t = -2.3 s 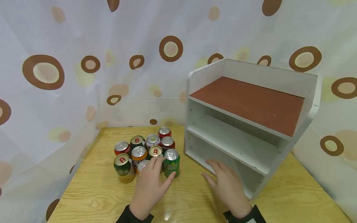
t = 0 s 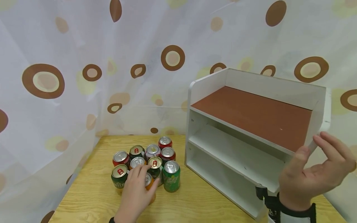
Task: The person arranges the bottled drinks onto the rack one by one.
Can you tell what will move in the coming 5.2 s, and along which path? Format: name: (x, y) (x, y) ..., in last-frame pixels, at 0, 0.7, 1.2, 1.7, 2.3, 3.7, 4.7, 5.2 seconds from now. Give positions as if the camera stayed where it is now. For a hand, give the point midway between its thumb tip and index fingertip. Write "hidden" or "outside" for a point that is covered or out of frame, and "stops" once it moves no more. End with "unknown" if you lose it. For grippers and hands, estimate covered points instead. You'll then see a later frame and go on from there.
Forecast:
orange Fanta can: (149, 183) (149, 183) (150, 182) (151, 182) (150, 184) (160, 152) (202, 128) (213, 117)
left hand: (161, 170) (158, 174) (157, 176) (157, 178) (157, 180) (159, 149) (190, 129) (205, 117)
right hand: (312, 142) (308, 136) (314, 129) (315, 129) (318, 130) (317, 129) (318, 128) (320, 130)

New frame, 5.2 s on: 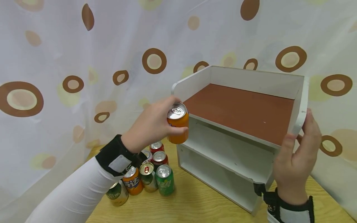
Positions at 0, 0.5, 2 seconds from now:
orange Fanta can: (178, 123) (186, 111) hidden
left hand: (188, 118) (196, 106) unknown

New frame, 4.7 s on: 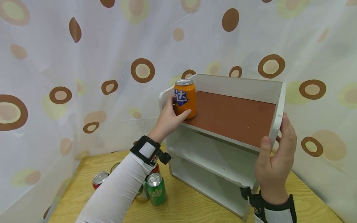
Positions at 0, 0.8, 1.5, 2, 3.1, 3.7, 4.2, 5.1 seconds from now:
orange Fanta can: (186, 100) (185, 99) (186, 100) (187, 100) (194, 101) (205, 103) (216, 105) (233, 108)
left hand: (188, 103) (188, 103) (187, 104) (187, 103) (194, 105) (204, 109) (215, 111) (230, 114)

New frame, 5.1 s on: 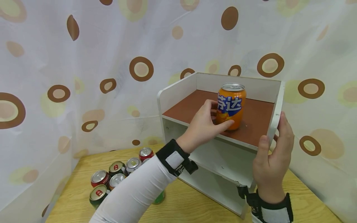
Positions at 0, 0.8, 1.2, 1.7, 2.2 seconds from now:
orange Fanta can: (231, 107) (244, 110) (245, 110) (250, 111) hidden
left hand: (228, 113) (240, 116) (240, 116) (244, 117) unknown

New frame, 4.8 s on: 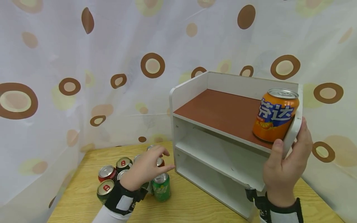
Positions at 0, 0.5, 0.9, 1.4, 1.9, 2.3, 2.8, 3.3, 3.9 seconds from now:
left hand: (177, 160) (177, 173) (178, 178) (176, 181) (175, 183) (176, 184) (176, 185) (176, 185) (174, 182)

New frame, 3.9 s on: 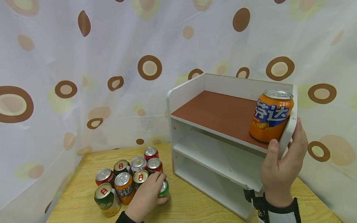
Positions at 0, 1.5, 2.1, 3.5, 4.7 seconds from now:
green Sprite can: (163, 189) (167, 162) (165, 144) (174, 113) (179, 107)
left hand: (173, 184) (177, 156) (176, 138) (181, 106) (185, 96)

